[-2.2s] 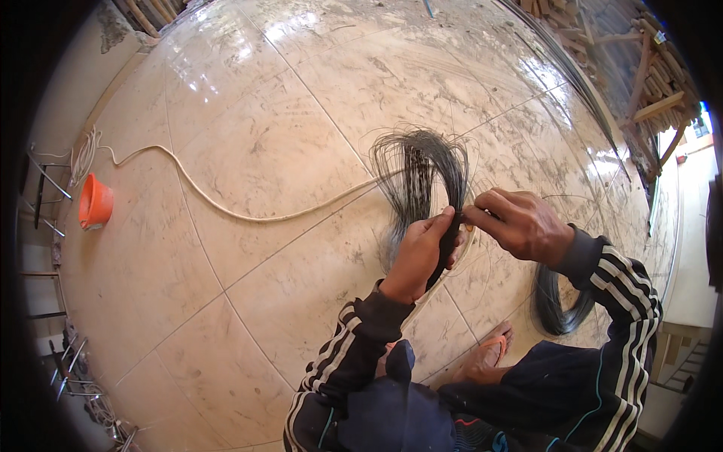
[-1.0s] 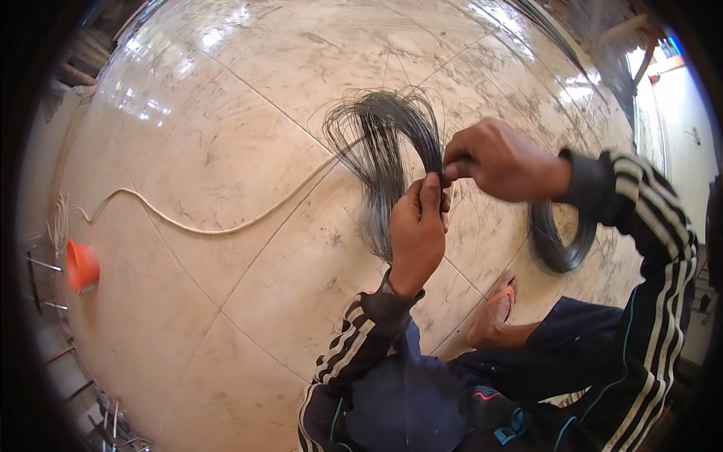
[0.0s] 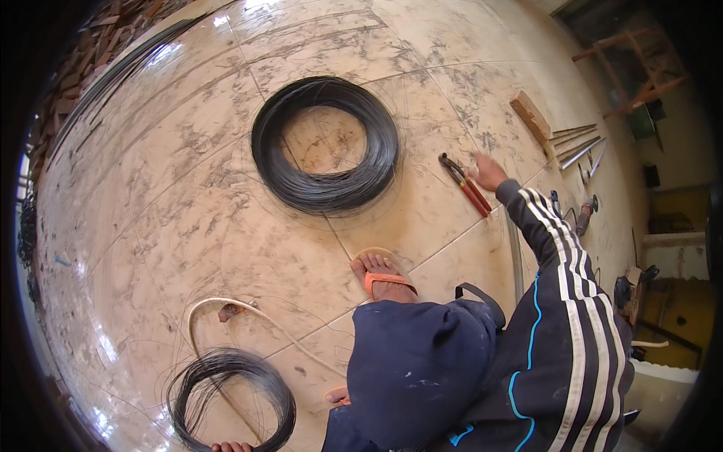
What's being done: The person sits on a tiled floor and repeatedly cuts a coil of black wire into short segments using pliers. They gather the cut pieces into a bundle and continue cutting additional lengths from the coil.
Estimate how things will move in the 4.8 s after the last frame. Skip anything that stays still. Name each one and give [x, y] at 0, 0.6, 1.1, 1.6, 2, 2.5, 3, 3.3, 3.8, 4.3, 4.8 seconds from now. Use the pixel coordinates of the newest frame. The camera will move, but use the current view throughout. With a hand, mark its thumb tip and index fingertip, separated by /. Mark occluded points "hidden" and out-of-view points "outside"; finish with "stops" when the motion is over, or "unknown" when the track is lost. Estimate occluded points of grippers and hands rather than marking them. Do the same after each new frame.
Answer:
small loose coil of black wire: [232, 405] [212, 414] [216, 421] [222, 425] [220, 420] [219, 422] [218, 424] [218, 418] [217, 418] [216, 417] [212, 413]
red-handled cutting pliers: [464, 184] [378, 202] [237, 237] [218, 370] [215, 375] [225, 375] [245, 360] [235, 378] [230, 376] [229, 371] [215, 359]
left hand: outside/[213, 446] [212, 430]/[220, 416] [215, 417]/[220, 401] [222, 419]/[230, 410] [223, 415]/[233, 405] [222, 417]/[227, 407] [233, 422]/[230, 410] [234, 416]/[229, 402] [236, 419]/[233, 404] [242, 415]/[219, 401] [229, 404]/[202, 399]
right hand: [465, 170]/[469, 153] [468, 155]/[464, 152] [287, 246]/[235, 244] [224, 336]/[190, 355] [217, 342]/[187, 363] [236, 373]/[218, 373] [290, 403]/[258, 376] [267, 391]/[223, 389] [236, 390]/[227, 366] [261, 376]/[219, 375] [241, 336]/[194, 349]

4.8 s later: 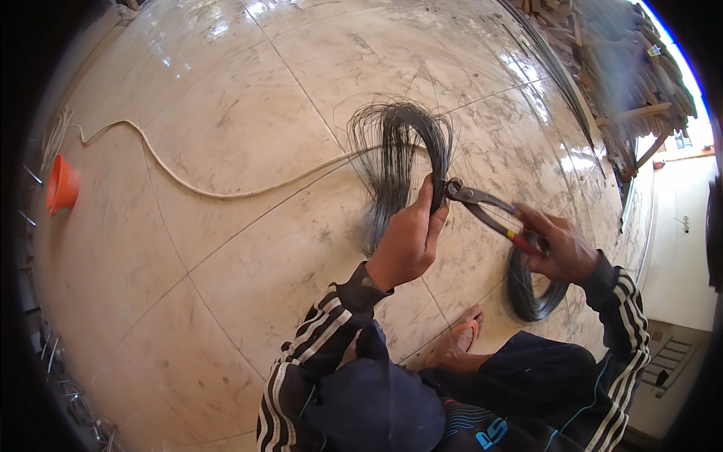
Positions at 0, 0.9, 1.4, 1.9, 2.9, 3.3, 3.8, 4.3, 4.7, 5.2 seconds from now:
small loose coil of black wire: [401, 175] [397, 166] [400, 155] [373, 149] [373, 163] [378, 164] [374, 165] [366, 156] [373, 160] [379, 160]
red-handled cutting pliers: [497, 216] [490, 198] [485, 180] [486, 194] [480, 207] [478, 209] [483, 213] [478, 184] [490, 211] [481, 202]
left hand: [445, 214]/[430, 174] [420, 199]/[416, 175] [402, 182]/[399, 164] [392, 193]/[381, 163] [397, 201]/[388, 171] [395, 202]/[385, 174] [399, 199]/[386, 168] [390, 193]/[376, 162] [411, 190]/[398, 159] [406, 194]/[392, 164]
right hand: [533, 253]/[519, 204] [525, 228]/[520, 208] [547, 210]/[531, 162] [533, 216]/[517, 222] [534, 231]/[524, 230] [536, 260]/[527, 209] [531, 226]/[505, 249] [536, 215]/[525, 178] [538, 221]/[503, 238] [531, 246]/[525, 207]

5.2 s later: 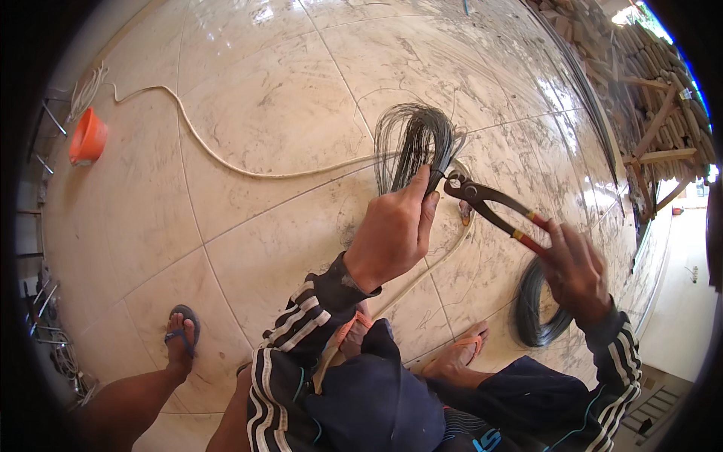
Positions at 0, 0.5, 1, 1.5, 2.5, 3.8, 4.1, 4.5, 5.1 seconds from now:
small loose coil of black wire: [413, 160] [436, 167] [451, 169] [443, 173] [434, 175] [433, 173] [433, 170] [442, 180] [433, 179]
red-handled cutting pliers: [504, 216] [496, 236] [497, 240] [496, 256] [489, 260] [490, 235] [481, 233] [491, 250] [484, 251]
left hand: [435, 197]/[425, 166] [449, 209]/[443, 176] [469, 209]/[454, 184] [466, 214]/[447, 194] [453, 212]/[438, 190] [426, 190]/[419, 172] [428, 188]/[420, 170] [438, 189]/[432, 173] [435, 195]/[423, 176]
right hand: [546, 265]/[545, 226] [519, 280]/[514, 247] [517, 283]/[524, 252] [521, 292]/[524, 272] [501, 311]/[493, 275] [514, 288]/[518, 238] [512, 279]/[490, 264] [517, 286]/[486, 270] [502, 318]/[489, 268]

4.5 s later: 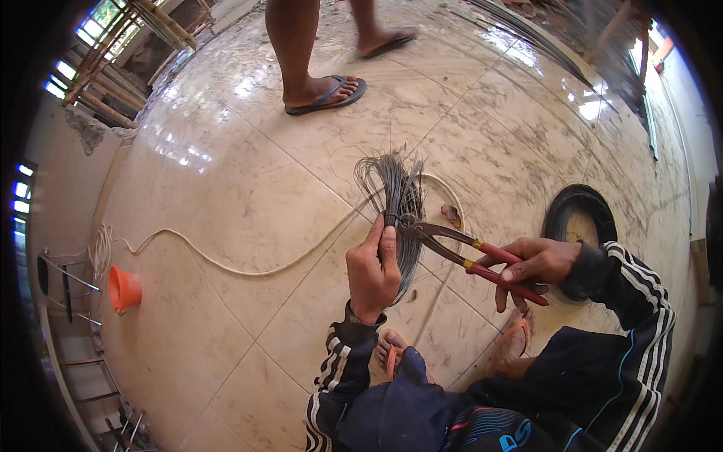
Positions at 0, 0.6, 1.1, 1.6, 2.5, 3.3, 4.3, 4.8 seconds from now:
small loose coil of black wire: [394, 217] [387, 220] [400, 239] [404, 223] [418, 224] [413, 223] [408, 219] [407, 221]
red-handled cutting pliers: [467, 254] [459, 260] [452, 254] [465, 263] [487, 261] [483, 268] [481, 256] [483, 268]
left hand: [391, 229]/[386, 214] [391, 234]/[381, 220] [376, 246]/[377, 232] [397, 242]/[393, 223] [432, 257]/[419, 239] [428, 261]/[416, 241] [435, 252]/[417, 234] [437, 255]/[415, 232]
right hand: [502, 279]/[476, 272] [498, 315]/[475, 270] [498, 285]/[485, 255] [507, 306]/[492, 269] [527, 285]/[511, 243] [519, 303]/[502, 262] [520, 285]/[501, 244] [519, 268]/[486, 287]

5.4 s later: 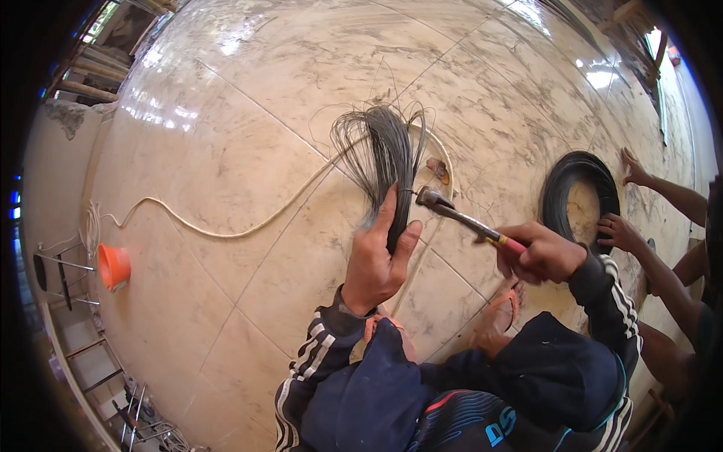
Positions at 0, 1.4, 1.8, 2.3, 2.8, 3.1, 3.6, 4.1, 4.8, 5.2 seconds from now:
small loose coil of black wire: [384, 175] [401, 162] [399, 166] [335, 178] [309, 168] [285, 181] [371, 227] [386, 223] [427, 177] [402, 193]
red-handled cutting pliers: [474, 225] [477, 228] [481, 236] [502, 210] [524, 212] [516, 214] [525, 229] stops
left hand: [418, 227]/[398, 186] [419, 220]/[403, 180] [409, 216]/[394, 180] [282, 156]/[295, 159] [226, 180]/[247, 195] [218, 210]/[236, 229] [350, 263]/[308, 270] [332, 307]/[282, 314] [415, 198]/[386, 183] [341, 240]/[326, 221]
right hand: [521, 264]/[485, 239] [506, 271]/[486, 232] [502, 265]/[493, 260] [516, 236]/[508, 212] [528, 206]/[526, 209] [521, 201]/[532, 186] [397, 175]/[357, 128] [445, 170]/[448, 138] [459, 161]/[464, 138] [478, 194]/[460, 168]

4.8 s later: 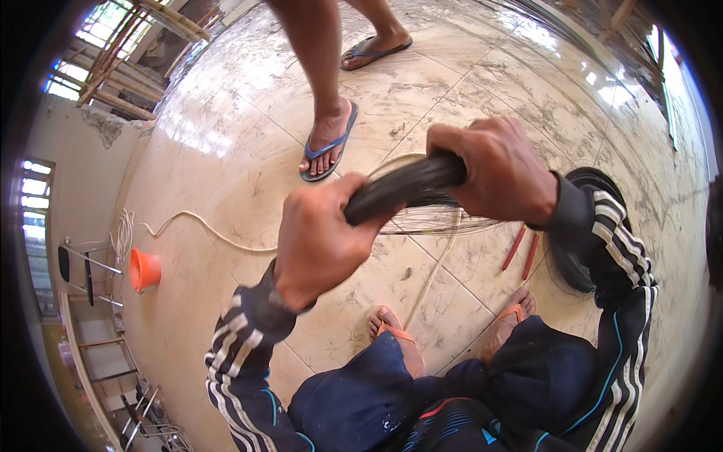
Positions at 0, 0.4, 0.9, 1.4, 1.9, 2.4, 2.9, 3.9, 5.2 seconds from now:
small loose coil of black wire: [412, 194] [397, 210] [381, 205] [409, 239] [417, 230] [392, 226] [392, 233] [398, 254] [390, 282]
left hand: [403, 210]/[382, 200] [350, 247]/[339, 232] [408, 230]/[396, 214] [412, 253]/[400, 247] [389, 252]/[386, 242] [361, 219]/[343, 240] [334, 228]/[328, 259] [386, 295]/[387, 291] [378, 329]/[396, 278]
right hand: [439, 181]/[439, 163] [460, 208]/[443, 188] [408, 205]/[391, 190] [434, 243]/[403, 211] [475, 213]/[466, 198] [466, 226]/[457, 178] [439, 219]/[423, 186] [432, 211]/[413, 210] [408, 257]/[401, 250]

